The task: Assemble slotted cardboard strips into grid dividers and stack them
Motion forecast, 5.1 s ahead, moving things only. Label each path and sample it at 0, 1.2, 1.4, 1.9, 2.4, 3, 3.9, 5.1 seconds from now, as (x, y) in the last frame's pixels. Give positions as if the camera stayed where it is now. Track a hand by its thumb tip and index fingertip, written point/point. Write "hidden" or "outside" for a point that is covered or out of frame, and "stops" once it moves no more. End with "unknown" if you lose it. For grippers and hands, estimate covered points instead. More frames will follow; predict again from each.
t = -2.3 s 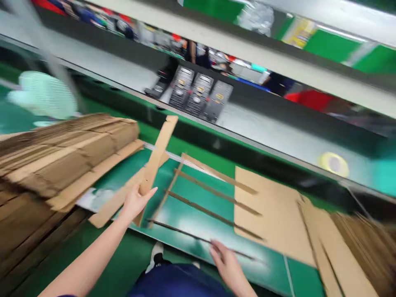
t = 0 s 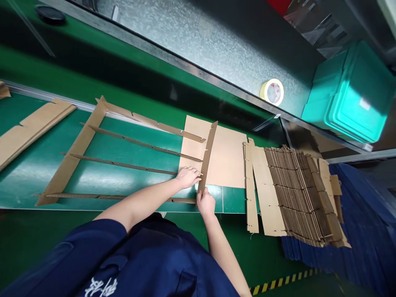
slotted cardboard strip: (207, 161) (204, 166) (204, 167) (203, 167) (203, 168) (202, 168) (203, 164) (203, 164)
left hand: (199, 177)/(198, 175) (196, 155)/(198, 154) (199, 144)/(201, 143) (194, 133)/(203, 127) (195, 135)/(206, 128) (196, 135)/(206, 130) (196, 181)/(198, 178) (200, 181)/(208, 167)

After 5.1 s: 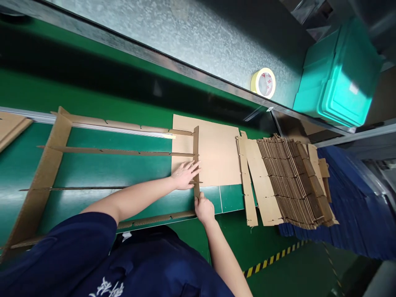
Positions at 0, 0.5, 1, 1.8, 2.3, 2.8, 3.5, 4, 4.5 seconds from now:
cardboard grid divider: (118, 172) (119, 170) (120, 170) (120, 170) (118, 168) (122, 167) (124, 166) (123, 170) (122, 172)
left hand: (195, 187)/(202, 170) (201, 159)/(200, 151) (199, 147)/(199, 142) (197, 136)/(190, 125) (191, 132)/(186, 121) (190, 131)/(192, 129) (186, 130)/(189, 130) (189, 133)/(193, 129) (194, 135)/(194, 130)

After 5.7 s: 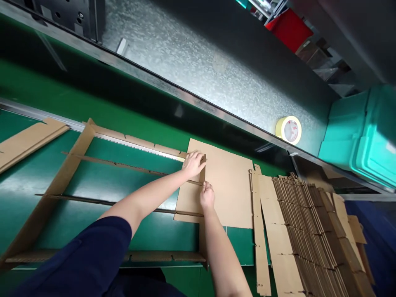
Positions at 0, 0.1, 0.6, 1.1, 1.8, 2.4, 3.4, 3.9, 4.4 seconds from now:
cardboard grid divider: (127, 188) (127, 189) (126, 188) (130, 192) (152, 196) (134, 194) (131, 193) (132, 191) (135, 189)
slotted cardboard strip: (202, 202) (201, 199) (206, 197) (218, 213) (203, 234) (101, 293) stops
slotted cardboard strip: (25, 144) (25, 144) (25, 144) (25, 144) (25, 144) outside (179, 192) (176, 198) (170, 204)
left hand: (206, 164)/(204, 158) (208, 158)/(204, 154) (206, 158)/(206, 155) (148, 195)/(152, 180) (124, 226)/(128, 207) outside (105, 228)/(110, 203) (104, 226)/(110, 202) unknown
right hand: (205, 183)/(203, 183) (205, 183)/(203, 182) (205, 182)/(203, 180) (203, 215)/(210, 202) (196, 227)/(202, 212) (163, 238)/(172, 217) (176, 243)/(180, 232) (173, 247)/(178, 235) (172, 217)/(184, 202)

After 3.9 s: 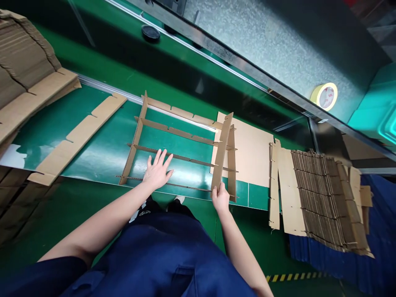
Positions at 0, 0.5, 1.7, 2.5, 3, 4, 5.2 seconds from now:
cardboard grid divider: (183, 150) (182, 151) (179, 151) (182, 152) (186, 155) (193, 157) (181, 154)
slotted cardboard strip: (222, 153) (217, 157) (214, 159) (214, 157) (214, 162) (212, 160) (210, 155)
slotted cardboard strip: (79, 138) (79, 138) (79, 138) (79, 138) (79, 138) (79, 138) (212, 148)
right hand: (216, 187)/(217, 182) (215, 168)/(223, 159) (217, 162)/(220, 151) (209, 154)/(215, 146) (209, 134)/(212, 130) (216, 170)/(222, 160) (199, 171)/(201, 170)

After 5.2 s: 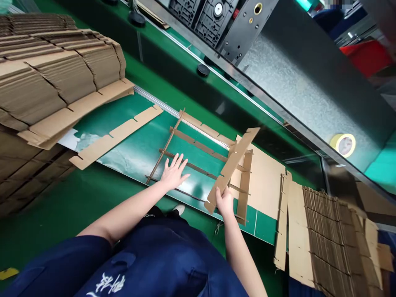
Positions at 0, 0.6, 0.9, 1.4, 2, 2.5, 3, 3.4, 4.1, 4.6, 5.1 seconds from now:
slotted cardboard strip: (231, 167) (217, 163) (214, 164) (213, 165) (210, 168) (210, 168) (210, 169) (210, 168) (210, 171) (209, 170) (208, 166)
right hand: (218, 187)/(218, 186) (208, 184)/(208, 184) (207, 184)/(207, 184) (206, 185)/(207, 185) (216, 153)/(219, 149) (212, 153)/(218, 147) (218, 137)/(224, 128) (218, 137)/(222, 129) (218, 139)/(223, 132) (219, 147)/(225, 142) (212, 175)/(217, 166)

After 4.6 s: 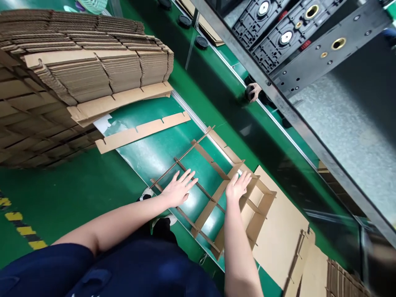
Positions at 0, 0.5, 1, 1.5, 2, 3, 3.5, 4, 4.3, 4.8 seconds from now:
slotted cardboard strip: (259, 221) (259, 221) (259, 221) (259, 221) (259, 221) (259, 221) (259, 221) (259, 221) (259, 221) (286, 238)
slotted cardboard strip: (244, 198) (244, 198) (244, 198) (244, 198) (244, 198) (244, 198) (244, 198) (244, 198) (244, 198) (257, 221)
slotted cardboard strip: (144, 131) (144, 131) (186, 135) (220, 187) (208, 184) (204, 174) (202, 175) (198, 175) (198, 174) (197, 180)
left hand: (188, 193)/(197, 179) (161, 145)/(160, 132) (176, 154)/(171, 137) (185, 175)/(190, 162) (183, 175)/(189, 162) (183, 174)/(189, 162) (183, 174)/(190, 162) (182, 173)/(190, 163) (185, 174)/(190, 162) (197, 146)/(197, 144)
right hand: (235, 176)/(244, 172) (219, 206)/(228, 197) (175, 190)/(193, 176) (200, 204)/(213, 198) (192, 198)/(205, 192) (189, 188)/(201, 184) (212, 162)/(222, 156) (210, 158)/(222, 154) (219, 168)/(228, 163) unknown

